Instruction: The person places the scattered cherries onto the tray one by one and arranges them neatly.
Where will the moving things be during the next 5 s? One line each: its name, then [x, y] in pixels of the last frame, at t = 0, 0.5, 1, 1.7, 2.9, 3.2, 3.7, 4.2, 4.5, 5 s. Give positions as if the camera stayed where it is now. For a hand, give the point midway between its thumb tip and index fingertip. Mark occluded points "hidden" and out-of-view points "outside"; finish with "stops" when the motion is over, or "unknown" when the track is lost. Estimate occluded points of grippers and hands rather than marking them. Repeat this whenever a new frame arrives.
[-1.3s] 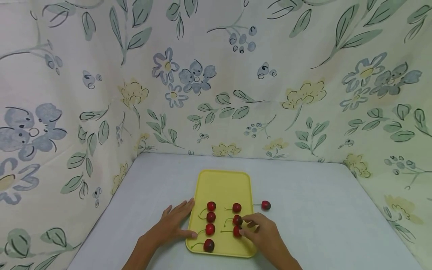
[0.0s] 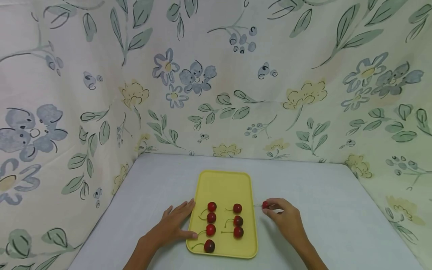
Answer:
red cherry: [266, 205] [266, 205] [267, 205] [268, 206] [265, 210] [263, 213] [257, 218] [251, 225] [247, 231] [242, 239]
right hand: [265, 208] [268, 205] [267, 207] [267, 208] [265, 211] [262, 215] [256, 222] [250, 229] [246, 235] [240, 242]

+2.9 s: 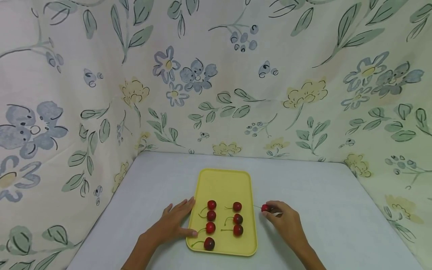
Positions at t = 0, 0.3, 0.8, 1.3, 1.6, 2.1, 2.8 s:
red cherry: [265, 208] [262, 211] [257, 216] [251, 223] [247, 229] [242, 237] [241, 246]
right hand: [264, 210] [261, 214] [256, 220] [249, 227] [245, 233] [240, 240] [237, 250]

